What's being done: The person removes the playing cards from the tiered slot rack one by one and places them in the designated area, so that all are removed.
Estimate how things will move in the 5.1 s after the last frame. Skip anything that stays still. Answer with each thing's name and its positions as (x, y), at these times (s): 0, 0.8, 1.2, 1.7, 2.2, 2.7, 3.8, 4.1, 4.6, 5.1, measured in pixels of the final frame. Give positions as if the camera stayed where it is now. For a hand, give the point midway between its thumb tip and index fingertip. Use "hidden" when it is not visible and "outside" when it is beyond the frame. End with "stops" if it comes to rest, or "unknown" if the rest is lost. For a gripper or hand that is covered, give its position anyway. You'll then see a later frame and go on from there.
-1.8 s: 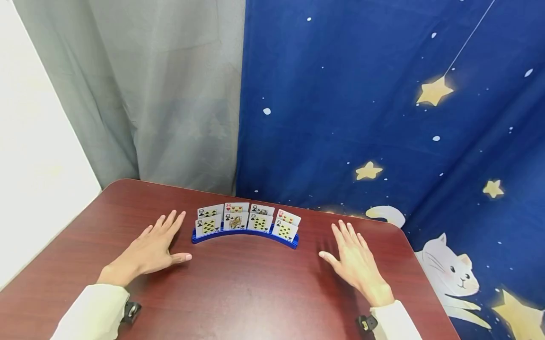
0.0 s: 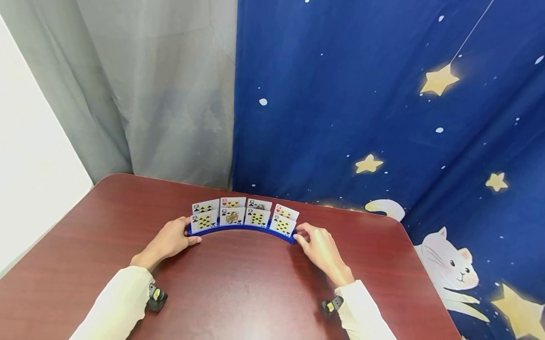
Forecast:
black spade number card: (283, 225) (282, 225) (283, 225) (289, 226) (301, 230) (314, 230) (310, 230) stops
right hand: (291, 235) (287, 232) (288, 231) (295, 230) (306, 232) (320, 229) (316, 229) (318, 230) (315, 226) (294, 223)

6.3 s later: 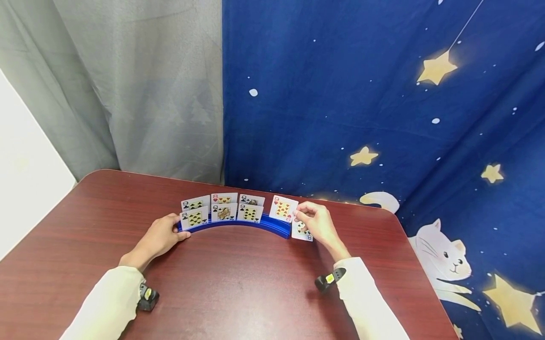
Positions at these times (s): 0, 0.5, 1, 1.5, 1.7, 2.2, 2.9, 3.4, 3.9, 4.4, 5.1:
red heart number card: (284, 209) (296, 207) (310, 214) (321, 221) (323, 224) (325, 227) (323, 229) stops
right hand: (290, 214) (302, 211) (316, 214) (327, 221) (329, 222) (331, 226) (330, 229) (330, 229) (326, 223) (307, 217) (280, 215)

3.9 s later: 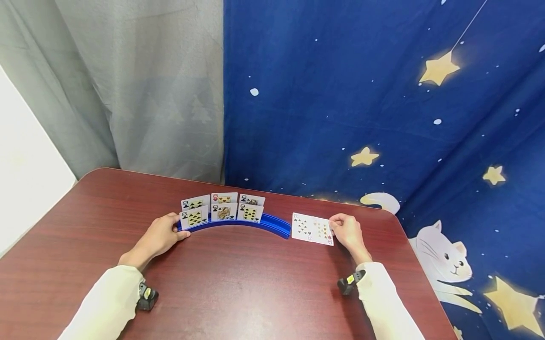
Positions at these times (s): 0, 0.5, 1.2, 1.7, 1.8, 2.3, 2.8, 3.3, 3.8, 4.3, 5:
black spade number card: (250, 212) (250, 212) (250, 212) (250, 212) (250, 212) (248, 213) (248, 213) (255, 212) (273, 211) (291, 209) (313, 214)
right hand: (327, 223) (307, 218) (281, 216) (262, 217) (259, 217) (255, 215) (254, 215) (262, 210) (279, 209) (297, 209) (319, 210)

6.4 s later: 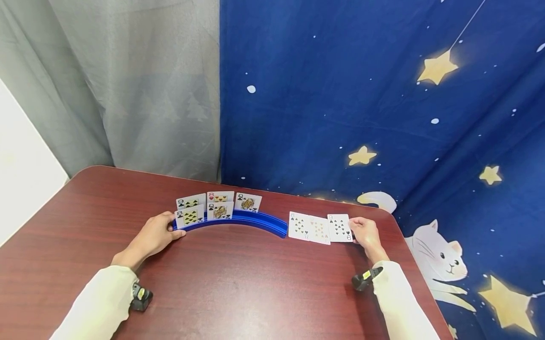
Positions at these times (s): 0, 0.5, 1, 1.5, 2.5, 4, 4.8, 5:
right hand: (345, 223) (346, 227) (344, 229) (344, 227) (307, 212) (253, 207) (258, 203) (261, 203)

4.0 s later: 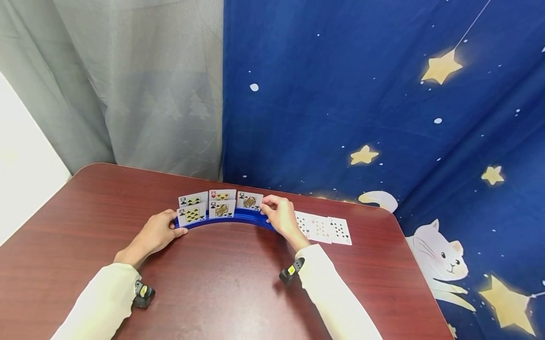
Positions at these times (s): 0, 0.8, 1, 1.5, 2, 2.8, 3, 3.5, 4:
queen of clubs card: (250, 201) (255, 199) (258, 198) (274, 196) (295, 195) (334, 203) (341, 207) (352, 217) (361, 227)
right hand: (254, 205) (260, 202) (262, 202) (278, 200) (300, 201) (339, 210) (346, 212) (358, 220) (369, 227)

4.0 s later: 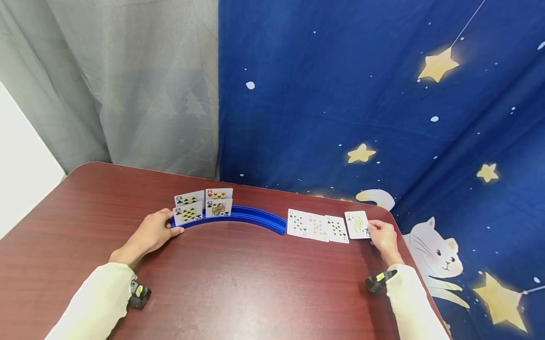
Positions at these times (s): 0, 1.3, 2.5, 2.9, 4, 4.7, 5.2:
black queen face card: (218, 208) (218, 208) (218, 208) (218, 208) (218, 208) (219, 208) (238, 210)
right hand: (366, 225) (363, 230) (294, 207) (269, 205) (225, 208) (225, 205) (243, 208)

